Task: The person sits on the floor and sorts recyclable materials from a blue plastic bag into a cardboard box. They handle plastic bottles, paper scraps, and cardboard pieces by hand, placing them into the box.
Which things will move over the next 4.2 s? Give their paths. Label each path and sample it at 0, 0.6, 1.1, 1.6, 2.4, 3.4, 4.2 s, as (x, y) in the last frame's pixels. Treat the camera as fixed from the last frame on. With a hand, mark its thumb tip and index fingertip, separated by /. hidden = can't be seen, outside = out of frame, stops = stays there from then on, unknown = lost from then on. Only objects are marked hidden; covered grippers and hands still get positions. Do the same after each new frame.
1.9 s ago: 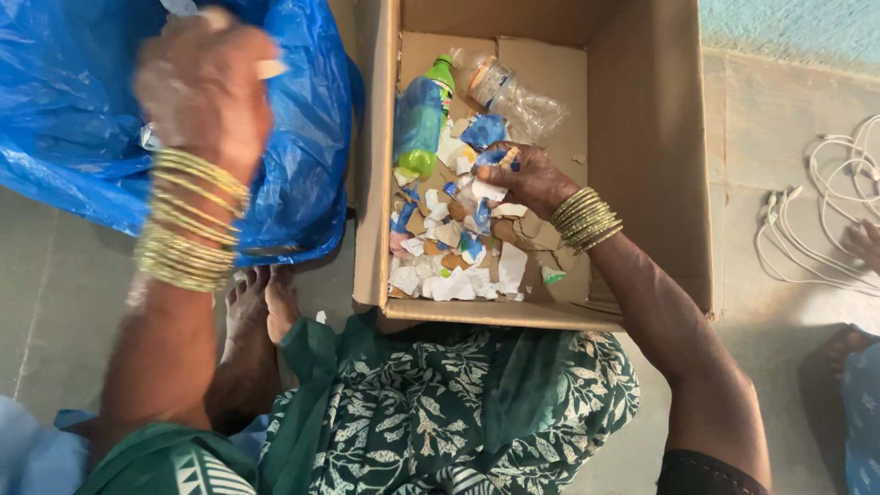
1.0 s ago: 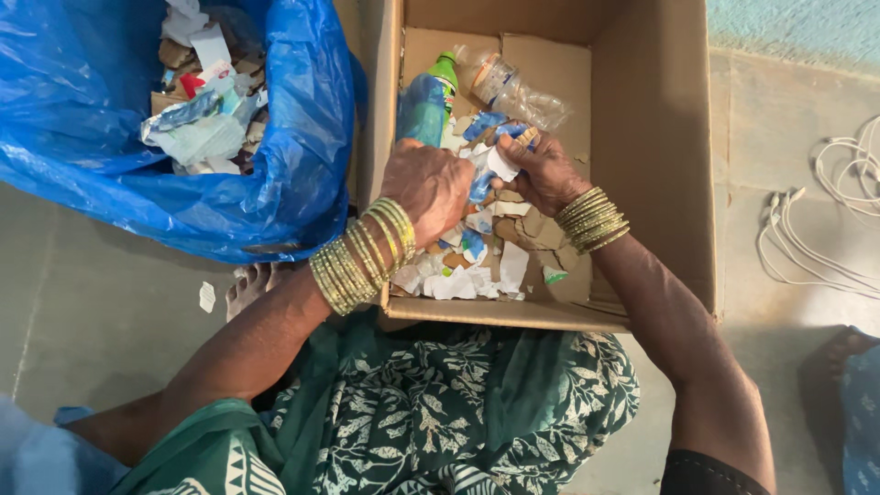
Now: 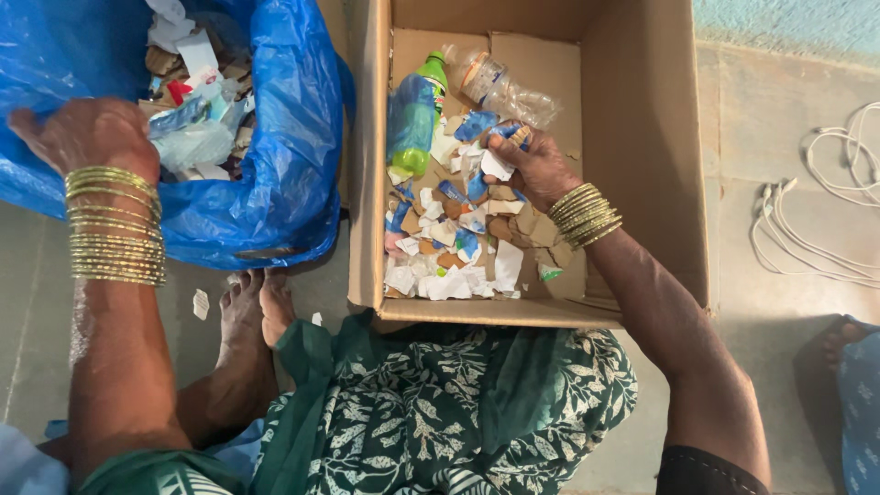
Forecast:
bunch of blue, white and brown scraps: (502, 151) (500, 155) (498, 159) (501, 156) (495, 166) (497, 168) (488, 162)
brown cardboard strip: hidden hidden hidden hidden (445, 157) (355, 98) hidden
left hand: (121, 157)/(136, 148) (463, 158)/(451, 164) (462, 176)/(462, 163) (454, 141)/(443, 146) (419, 151)/(414, 139) (310, 93)/(318, 82) (428, 172)/(432, 166)
right hand: (495, 139)/(487, 142) (491, 150)/(484, 144) (490, 150)/(483, 149) (491, 150)/(484, 146) (477, 172)/(473, 167) (479, 170)/(474, 161) (489, 147)/(475, 160)

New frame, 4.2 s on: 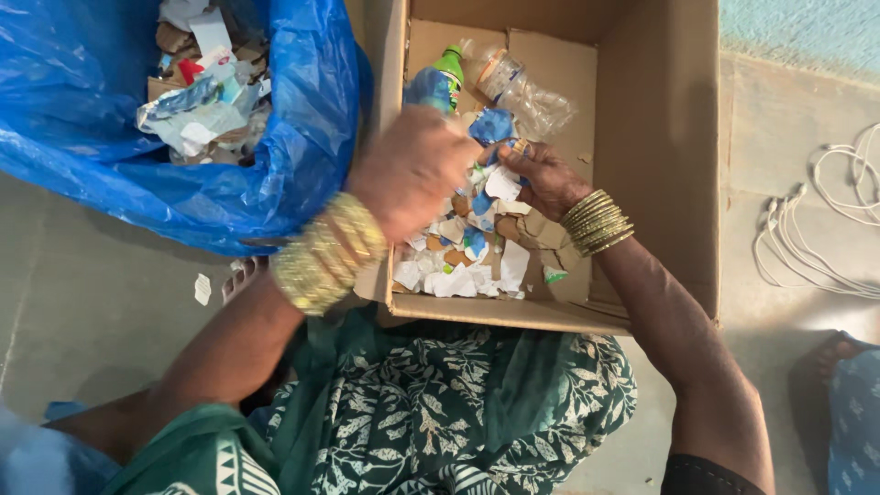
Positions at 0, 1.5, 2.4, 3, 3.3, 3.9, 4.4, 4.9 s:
green and white carton scrap: hidden hidden hidden (258, 59) (150, 108) (173, 131) stops
left hand: (449, 173)/(452, 168) (344, 110)/(332, 98) (464, 166)/(463, 160) (185, 56)/(184, 46) (97, 85)/(77, 86) (485, 171)/(476, 156) (451, 137)/(455, 131) (199, 85)/(203, 80)
right hand: (505, 153)/(490, 164) (486, 175)/(480, 165) (487, 178)/(472, 143) (483, 179)/(471, 152) (483, 178)/(471, 152) (486, 182)/(478, 145) (488, 182)/(473, 150) (497, 151)/(476, 146)

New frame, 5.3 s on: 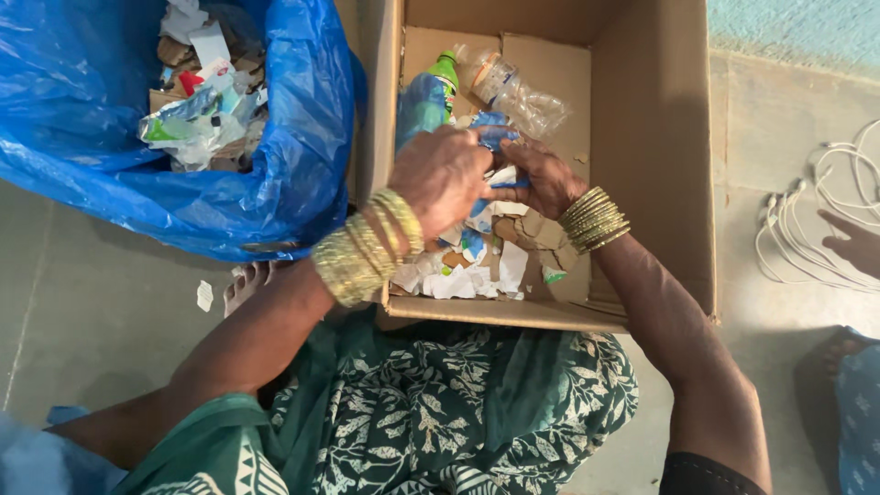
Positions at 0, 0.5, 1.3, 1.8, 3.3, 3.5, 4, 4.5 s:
beige card scrap: hidden (492, 177) (320, 162) (196, 152) stops
small white paper rectangle: hidden hidden (491, 185) hidden (215, 128) stops
left hand: (483, 189)/(473, 177) (468, 178)/(462, 176) (269, 109)/(271, 94) (484, 204)/(483, 203) (481, 179)/(476, 166) (474, 180)/(467, 156) (480, 173)/(475, 161) (489, 165)/(480, 168)
right hand: (504, 142)/(478, 137) (505, 141)/(478, 140) (533, 166)/(472, 143) (505, 146)/(477, 145) (483, 188)/(465, 172) (486, 186)/(466, 177) (479, 189)/(466, 198) (477, 202)/(463, 203)

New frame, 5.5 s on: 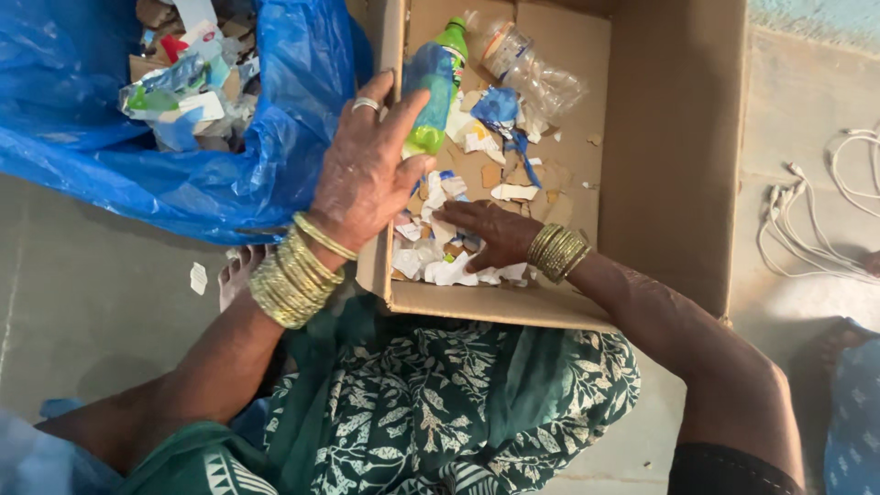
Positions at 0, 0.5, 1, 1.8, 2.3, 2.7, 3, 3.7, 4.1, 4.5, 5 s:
bunch of white paper scraps: hidden hidden (467, 253) (534, 197) (531, 192) (532, 189) (529, 188) (516, 199) (500, 215) (500, 207) (504, 197)
long translucent white strip: hidden hidden hidden (499, 183) (493, 175) (459, 130) (195, 54) (171, 156) (171, 156) hidden hidden
white paper scrap: hidden hidden hidden hidden hidden hidden hidden hidden (525, 164) (284, 66) (183, 139)
left hand: (429, 165)/(420, 92) (423, 152)/(428, 106) (425, 147)/(428, 115) (461, 209)/(476, 171) (448, 176)/(442, 169) (403, 136)/(393, 129) (142, 65)/(134, 79) (512, 173)/(491, 160) (517, 151)/(501, 152) (258, 61)/(254, 64) (345, 136)/(331, 120)
right hand: (472, 274)/(437, 213) (464, 282)/(424, 262) (477, 244)/(455, 240) (525, 193)/(520, 180) (519, 189)/(515, 166) (519, 190)/(524, 165) (517, 189)/(522, 168) (501, 201)/(497, 180) (487, 219)/(475, 198) (490, 205)/(487, 187) (494, 193)/(493, 172)

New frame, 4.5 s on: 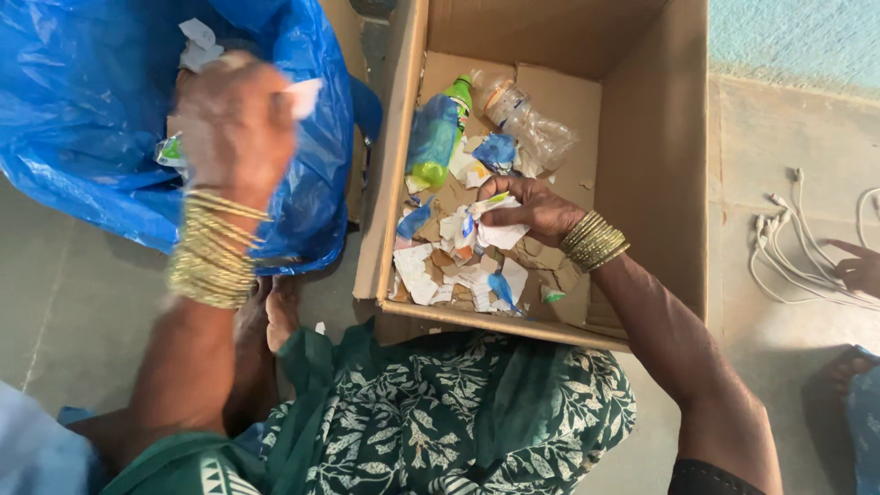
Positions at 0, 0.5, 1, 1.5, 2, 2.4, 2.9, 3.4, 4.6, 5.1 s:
bunch of white paper scraps: (495, 223) (498, 215) (500, 225) (491, 223) (493, 218) (496, 213) (496, 209) (496, 211) (521, 165) (526, 174)
white paper scrap: (301, 98) (215, 159) (215, 159) (215, 159) hidden hidden hidden hidden hidden hidden
triangular white paper piece: hidden (500, 221) (496, 231) (405, 136) (205, 152) (205, 152) (205, 152) (205, 152) (205, 152) hidden
left hand: (280, 97)/(277, 99) (352, 158)/(340, 145) (489, 200)/(489, 190) (368, 114)/(366, 116) (224, 130)/(210, 124) (460, 193)/(444, 192) (451, 182)/(439, 187) (450, 190)/(456, 168) (460, 148)/(454, 138) (522, 129)/(511, 132)
right hand: (485, 222)/(482, 206) (489, 210)/(488, 192) (483, 224)/(469, 192) (479, 225)/(478, 209) (482, 219)/(479, 202) (486, 212)/(483, 196) (488, 211)/(484, 190) (484, 211)/(480, 191) (520, 149)/(523, 138) (517, 160)/(516, 142)

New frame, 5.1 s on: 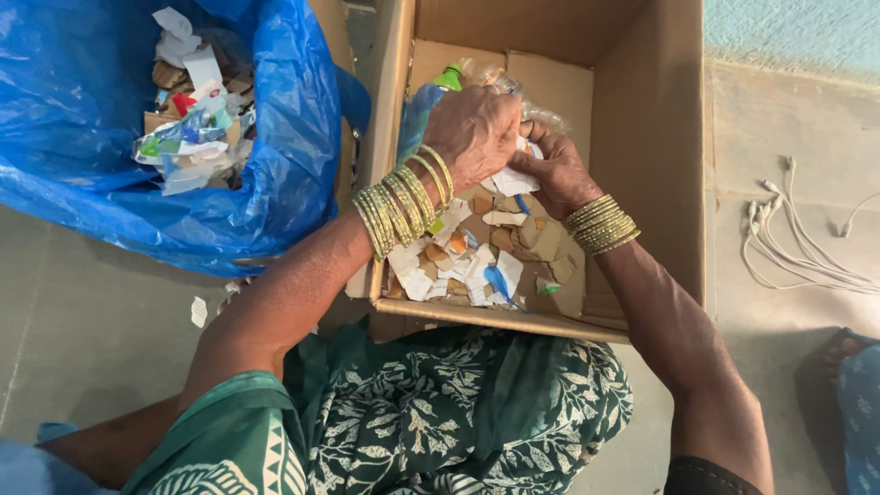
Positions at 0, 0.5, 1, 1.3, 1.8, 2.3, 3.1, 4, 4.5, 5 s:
bunch of white paper scraps: (518, 168) (516, 167) (511, 161) (512, 163) (513, 170) (515, 161) (521, 153) (521, 155) (531, 154) (525, 158)
torn white paper piece: (521, 158) (516, 157) (508, 151) (508, 152) (473, 129) (373, 137) (192, 151) hidden hidden hidden
red and white scrap: hidden hidden hidden hidden (488, 169) (491, 159) (505, 143) (494, 151) (474, 159) (312, 57)
left hand: (513, 123)/(502, 126) (510, 121)/(498, 124) (229, 65)/(228, 72) (329, 106)/(303, 112) (467, 95)/(458, 102) (234, 105)/(217, 103) (492, 161)/(484, 158) (476, 153)/(460, 141) (458, 163)/(452, 164) (273, 74)/(269, 87)
right hand: (510, 154)/(508, 136) (505, 161)/(508, 141) (504, 156)/(507, 141) (502, 156)/(507, 141) (500, 163)/(503, 150) (510, 145)/(511, 140) (524, 132)/(524, 132) (514, 138)/(514, 134) (522, 139)/(525, 127) (511, 150)/(514, 134)

